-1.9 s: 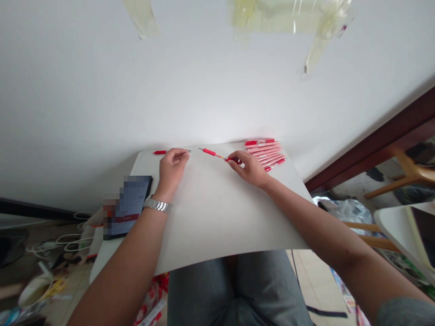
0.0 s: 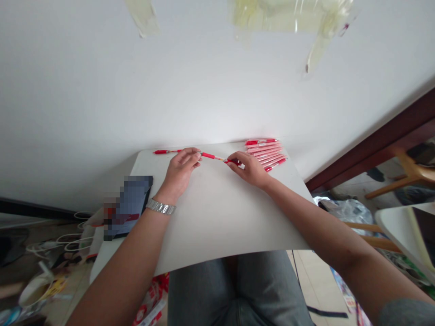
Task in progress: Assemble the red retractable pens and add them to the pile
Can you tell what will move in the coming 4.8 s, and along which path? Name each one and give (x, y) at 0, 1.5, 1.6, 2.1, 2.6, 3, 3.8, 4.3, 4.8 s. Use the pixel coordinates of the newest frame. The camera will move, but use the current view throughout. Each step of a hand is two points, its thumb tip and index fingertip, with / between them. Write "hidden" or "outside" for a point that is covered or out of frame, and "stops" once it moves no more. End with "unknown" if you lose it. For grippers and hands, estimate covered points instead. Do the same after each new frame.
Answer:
red retractable pen: (220, 159) (220, 159) (221, 159) (221, 157) (221, 157) (220, 157) (220, 156) (223, 153) (232, 165)
left hand: (201, 155)/(198, 153) (204, 157)/(201, 152) (204, 157)/(202, 152) (204, 156)/(201, 153) (203, 155)/(200, 152) (203, 155)/(199, 152) (202, 154)/(200, 153) (206, 158)/(203, 156) (210, 159)/(211, 160)
right hand: (228, 164)/(228, 164) (229, 161)/(230, 165) (231, 159)/(229, 166) (228, 162)/(228, 157) (230, 160)/(232, 162) (229, 161)/(231, 162) (230, 159)/(231, 154) (235, 152)/(236, 151) (236, 150)/(233, 152)

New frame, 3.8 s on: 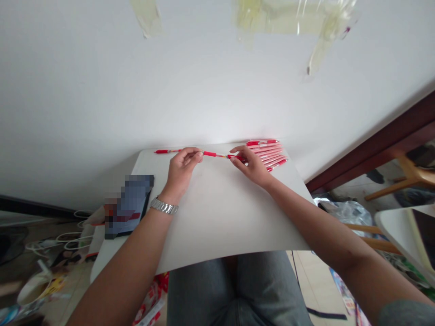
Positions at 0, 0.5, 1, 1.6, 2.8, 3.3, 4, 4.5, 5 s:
red retractable pen: (221, 156) (224, 154) (233, 166) (231, 171) stops
left hand: (203, 154)/(201, 153) (206, 158)/(203, 156) (211, 159)/(212, 161) (232, 177)/(230, 174) (231, 175)/(226, 176) (231, 175)/(227, 176) (230, 175)/(225, 175) stops
right hand: (231, 159)/(232, 154) (236, 152)/(237, 151) (237, 150)/(234, 152) (231, 155)/(230, 160) (229, 160)/(234, 152) stops

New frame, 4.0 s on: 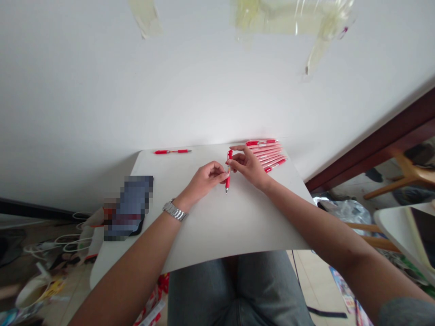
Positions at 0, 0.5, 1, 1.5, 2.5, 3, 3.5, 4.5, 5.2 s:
red retractable pen: (229, 170) (229, 170) (229, 170) (233, 162) (237, 158) (259, 144) (261, 145) (261, 150) (262, 149)
left hand: (230, 175)/(224, 175) (230, 175)/(223, 175) (230, 174)/(223, 174) (219, 162)/(217, 161) (218, 160)/(215, 162) (212, 158)/(210, 159) (210, 158)/(210, 160) (210, 158)/(210, 160) (211, 164)/(211, 167)
right hand: (227, 162)/(231, 152) (228, 162)/(233, 153) (228, 162)/(231, 149) (230, 163)/(226, 152) (233, 159)/(229, 160) (256, 144)/(252, 144) (260, 147)/(255, 146) (258, 149)/(254, 148) (228, 167)/(234, 171)

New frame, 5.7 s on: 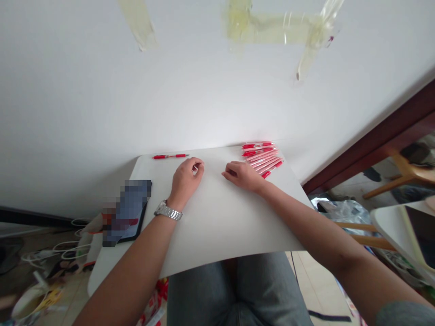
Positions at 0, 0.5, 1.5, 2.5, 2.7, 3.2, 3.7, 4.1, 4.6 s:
red retractable pen: (170, 156) (170, 156) (171, 163) (198, 166) (207, 168) (218, 169) (220, 167) (224, 169) (226, 169)
left hand: (202, 166)/(204, 166) (187, 163)/(187, 153) (181, 165)/(185, 160) (197, 156)/(195, 152) (204, 160)/(200, 156) (211, 166)/(207, 163) (204, 161)/(209, 157) (209, 165)/(213, 160) (212, 166)/(213, 163)
right hand: (224, 174)/(230, 177) (224, 174)/(230, 177) (225, 174)/(231, 177) (224, 173)/(229, 176) (223, 171)/(226, 173) (222, 173)/(222, 173) stops

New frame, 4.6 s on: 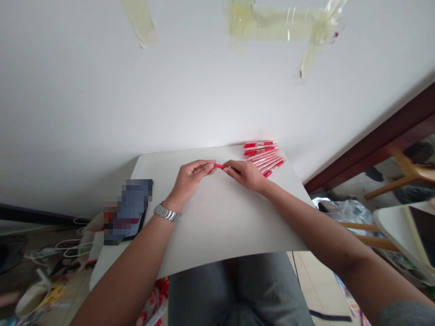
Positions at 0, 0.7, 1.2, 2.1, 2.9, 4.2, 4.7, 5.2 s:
silver pen tip cone: hidden hidden hidden hidden (213, 166) (206, 163) (202, 164) (206, 170)
left hand: (213, 165)/(214, 162) (213, 163)/(213, 169) (214, 163)/(211, 172) (216, 166)/(213, 166) (216, 167)/(214, 165) (210, 162)/(208, 162) (204, 164)/(202, 162) (207, 169)/(208, 167)

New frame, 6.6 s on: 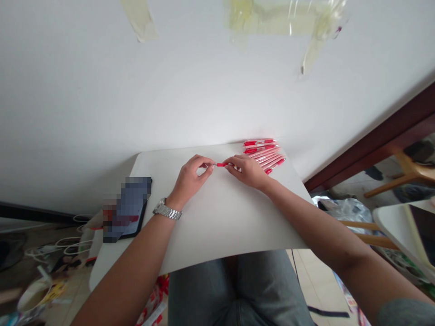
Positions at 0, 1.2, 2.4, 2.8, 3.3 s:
small metal pen spring: (214, 164) (204, 161) (206, 167) hidden hidden
left hand: (213, 167)/(216, 165) (201, 162)/(203, 162) (204, 169)/(207, 168) (200, 166)/(205, 165) (202, 160)/(206, 159)

